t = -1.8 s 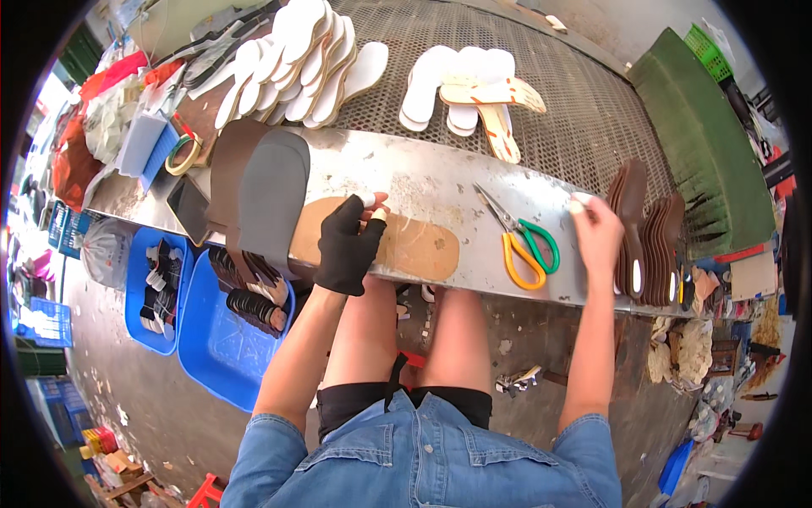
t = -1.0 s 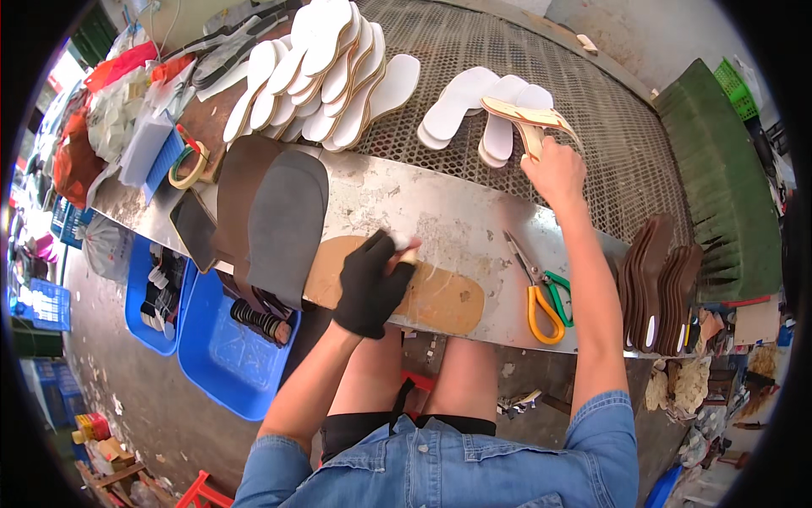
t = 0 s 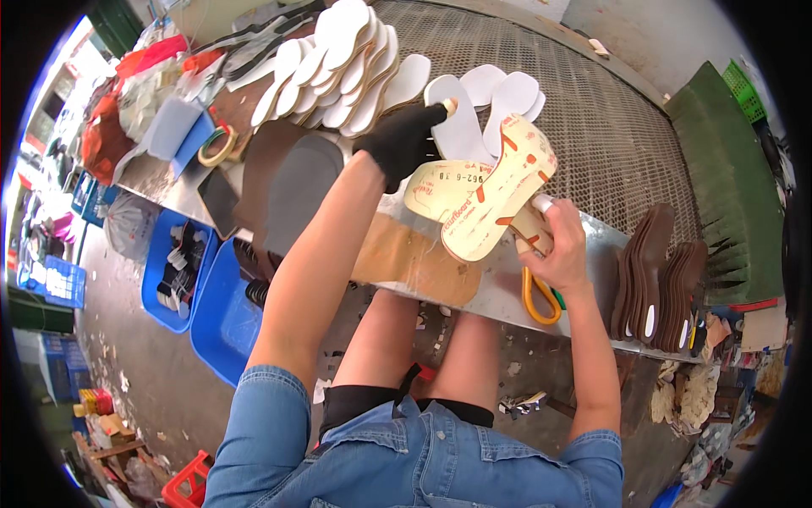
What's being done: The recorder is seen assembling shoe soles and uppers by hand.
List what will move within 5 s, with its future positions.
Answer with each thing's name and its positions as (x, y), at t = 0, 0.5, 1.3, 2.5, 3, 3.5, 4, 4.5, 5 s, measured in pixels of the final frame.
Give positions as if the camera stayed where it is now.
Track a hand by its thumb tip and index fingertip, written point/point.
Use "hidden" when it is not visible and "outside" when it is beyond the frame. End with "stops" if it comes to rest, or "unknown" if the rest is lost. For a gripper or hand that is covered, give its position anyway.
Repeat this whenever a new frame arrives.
white insole with printed cream underside: (459, 193) (435, 209) (536, 245) (478, 225) (468, 242) (474, 265) stops
white insole with printed cream underside: (500, 188) (502, 187) (560, 208) (548, 198) stops
white insole: (457, 121) (424, 123) (438, 160) stops
brown leather piece with grey backing: hidden hidden hidden hidden (334, 226) (444, 347) (478, 344) (564, 349) (552, 336)
brown leather piece with grey backing: (299, 188) (299, 188) (299, 188) (318, 178) (339, 207) (442, 330) (464, 322) (262, 366) (318, 211)
left hand: (447, 100)/(457, 115) (413, 114)/(408, 112) (500, 272)/(517, 147) (321, 172)/(301, 156) (329, 224)/(321, 216) (442, 344)/(437, 335) (450, 372)/(444, 359) (196, 319)/(220, 303) (370, 300)/(374, 223)
right hand: (528, 235)/(540, 203) (544, 200)/(539, 177) (580, 210)/(558, 192) (482, 247)/(495, 225) (461, 318)/(465, 292) (477, 352)/(493, 338) (464, 371)/(467, 352) (619, 359)/(611, 334) (568, 354)/(571, 343)

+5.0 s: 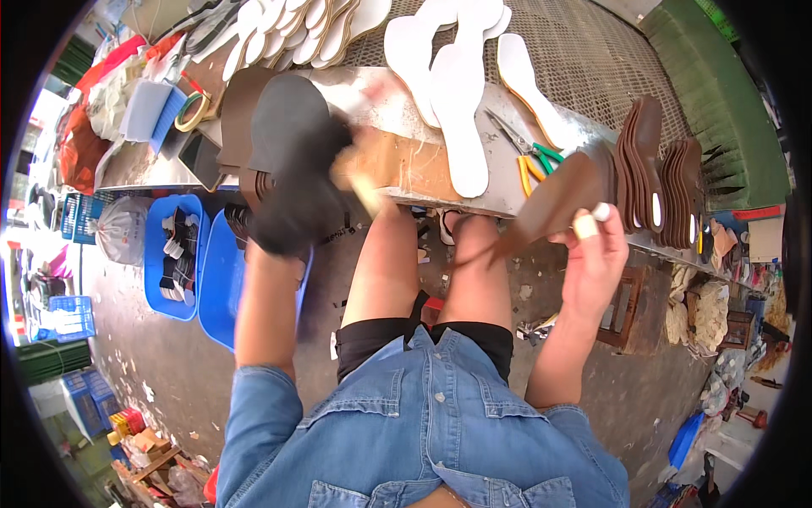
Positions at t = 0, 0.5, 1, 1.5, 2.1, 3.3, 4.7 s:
white insole with printed cream underside: (459, 118) (459, 118) (513, 106) (415, 208) (415, 207) (445, 155) (455, 175)
brown leather piece with grey backing: (556, 203) (390, 211) (410, 181) (422, 123) (420, 115) (423, 137) (443, 154)
left hand: (355, 188)/(348, 112) (359, 200)/(377, 191) (380, 161)/(396, 155) (394, 168)/(394, 141) (374, 137)/(412, 157) (424, 206)/(426, 184) (449, 231)/(448, 178)
right hand: (577, 220)/(578, 210) (491, 146)/(507, 133) (536, 119)/(529, 97) (477, 240)/(475, 201) (464, 239)/(465, 202) (481, 188)/(473, 155) (501, 145)/(475, 149)

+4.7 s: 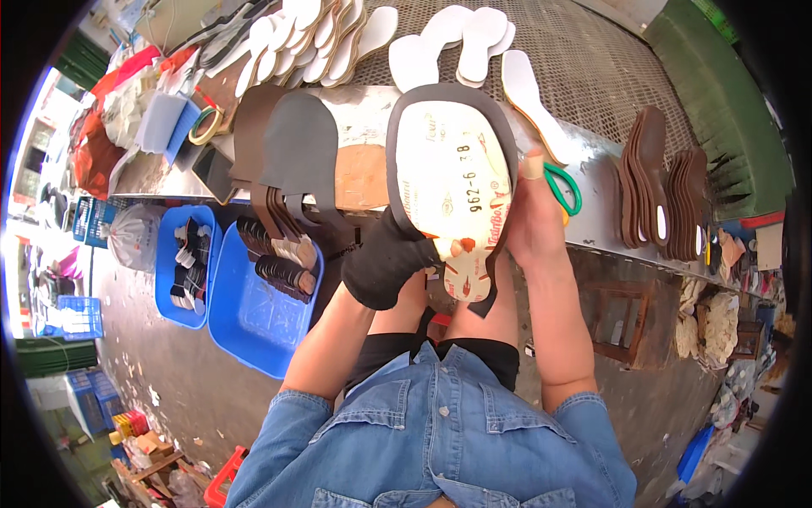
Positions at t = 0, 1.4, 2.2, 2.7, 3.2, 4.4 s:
white insole with printed cream underside: (454, 193) (469, 123) (450, 108) (455, 126) (438, 144) (468, 202)
brown leather piece with grey backing: (452, 171) (444, 228) (441, 215) (451, 227) (437, 241) (393, 277)
left hand: (456, 246)/(456, 195) (437, 203)/(442, 189) (432, 208)/(422, 189) (433, 200)/(438, 193) (441, 218)/(435, 199) (416, 247)/(445, 186)
right hand: (507, 163)/(483, 167) (445, 240)/(457, 198) (459, 222)/(463, 200) (439, 235)/(466, 200) (486, 201)/(471, 212) (516, 241)/(532, 221)

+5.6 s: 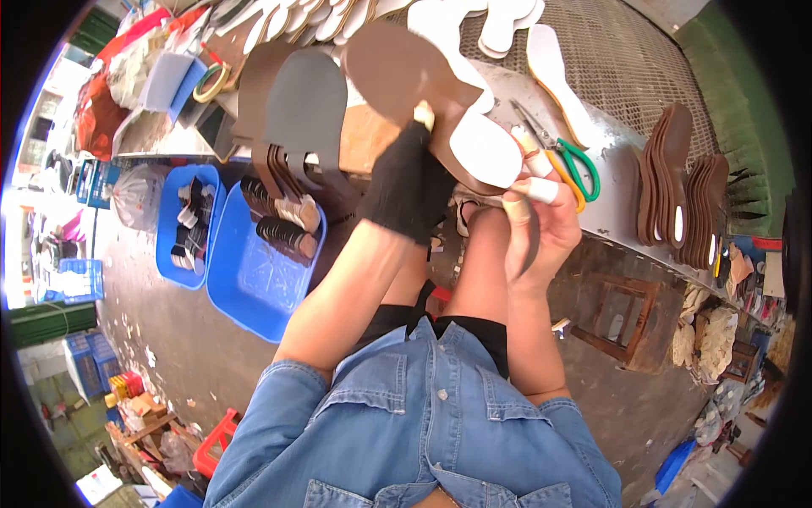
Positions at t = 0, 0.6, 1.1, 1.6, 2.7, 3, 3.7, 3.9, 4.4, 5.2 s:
scissors with green and yellow handles: (561, 155) (561, 155) (561, 155) (561, 155) (561, 155) (561, 155) (561, 155) (561, 155) (561, 155) (543, 152)
white insole with printed cream underside: (482, 149) (461, 203) (449, 239) (452, 212) (436, 235) (442, 204) (440, 213) (450, 211) (456, 195) (432, 203)
brown leather piece with grey backing: (416, 91) (451, 109) (494, 133) (471, 98) (481, 93) (425, 82) (416, 83) (421, 93) (348, 120) (324, 173)
left hand: (436, 126)/(448, 108) (439, 129)/(459, 133) (457, 142)/(481, 164) (457, 145)/(471, 151) (444, 155)/(470, 158) (429, 133)/(435, 118) (416, 124)/(428, 108) (451, 148)/(447, 125) (427, 166)/(442, 146) (403, 200)/(406, 158)
right hand: (522, 190)/(526, 182) (513, 200)/(524, 181) (501, 197)/(507, 180) (497, 244)/(511, 191) (464, 180)/(452, 133) (475, 192)/(500, 178) (438, 183)/(461, 184) (468, 191)/(475, 189) (492, 182)/(481, 188) (534, 177)/(545, 157)

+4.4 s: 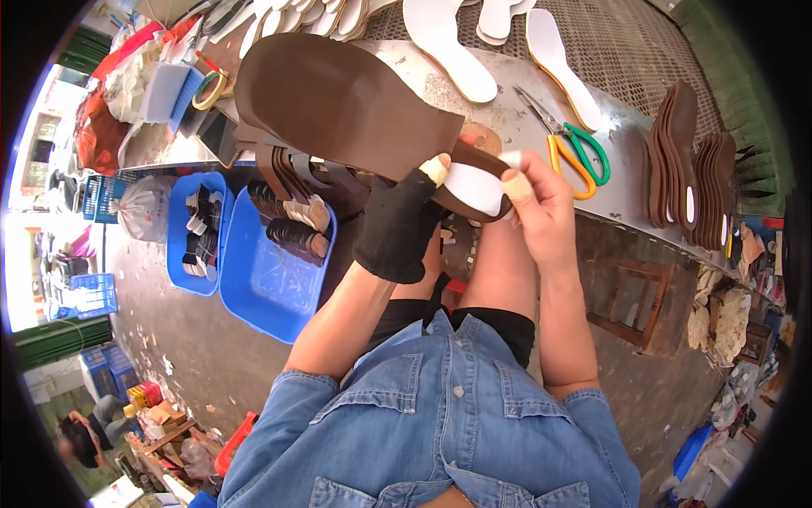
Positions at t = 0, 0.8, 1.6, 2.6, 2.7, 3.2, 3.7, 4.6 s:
scissors with green and yellow handles: (566, 142) (555, 138) (481, 289) (488, 302) (486, 304) (487, 309) (559, 180) (574, 155)
white insole with printed cream underside: (471, 185) (447, 195) (408, 228) (399, 265) (397, 267) (398, 274) (424, 269) (488, 261)
brown leather piece with grey backing: (355, 114) (334, 169) (307, 230) (331, 205) (334, 205) (342, 208) (362, 178) (471, 142)
left hand: (440, 157)/(453, 137) (417, 193)/(417, 150) (407, 249)/(390, 212) (374, 261)/(382, 226) (371, 262)/(382, 224) (370, 268)/(389, 223) (410, 269)/(428, 202) (479, 250)/(487, 229)
right hand: (506, 171)/(495, 178) (546, 165)/(556, 144) (485, 317)/(505, 287) (490, 330)/(513, 298) (489, 332)/(511, 303) (487, 334)/(511, 307) (563, 205)/(581, 187) (495, 157)/(492, 142)

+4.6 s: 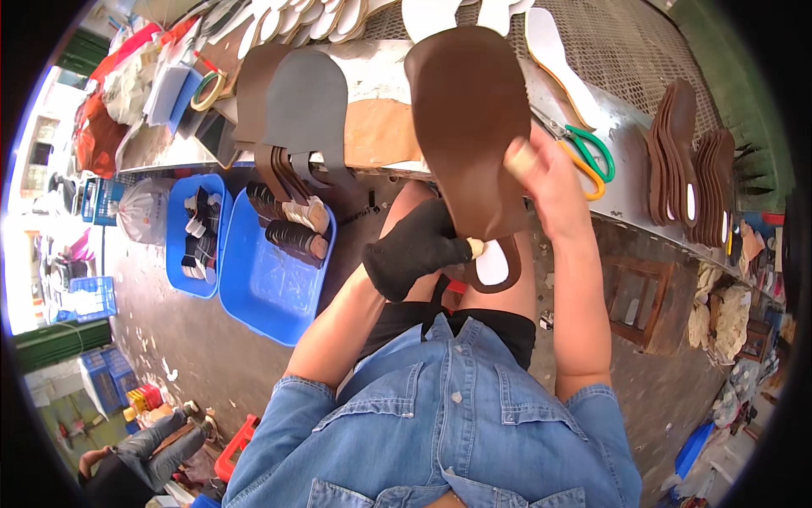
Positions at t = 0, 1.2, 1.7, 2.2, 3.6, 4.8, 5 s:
white insole with printed cream underside: (490, 260) (462, 174) (462, 172) (491, 161) (526, 173) (481, 164) (484, 175)
brown leather piece with grey backing: (472, 140) (485, 163) (495, 160) (455, 156) (505, 152) (494, 116) (493, 121)
left hand: (481, 250)/(489, 228) (436, 179)/(451, 144) (445, 177)/(453, 150) (474, 206)/(479, 180) (516, 199)/(509, 198) (467, 170)/(468, 122) (478, 184)/(475, 139)
right hand: (496, 154)/(493, 140) (499, 224)/(496, 204) (489, 195)/(494, 208) (505, 221)/(495, 190) (556, 141)/(513, 135) (490, 146)/(497, 147) (494, 156)/(500, 159)

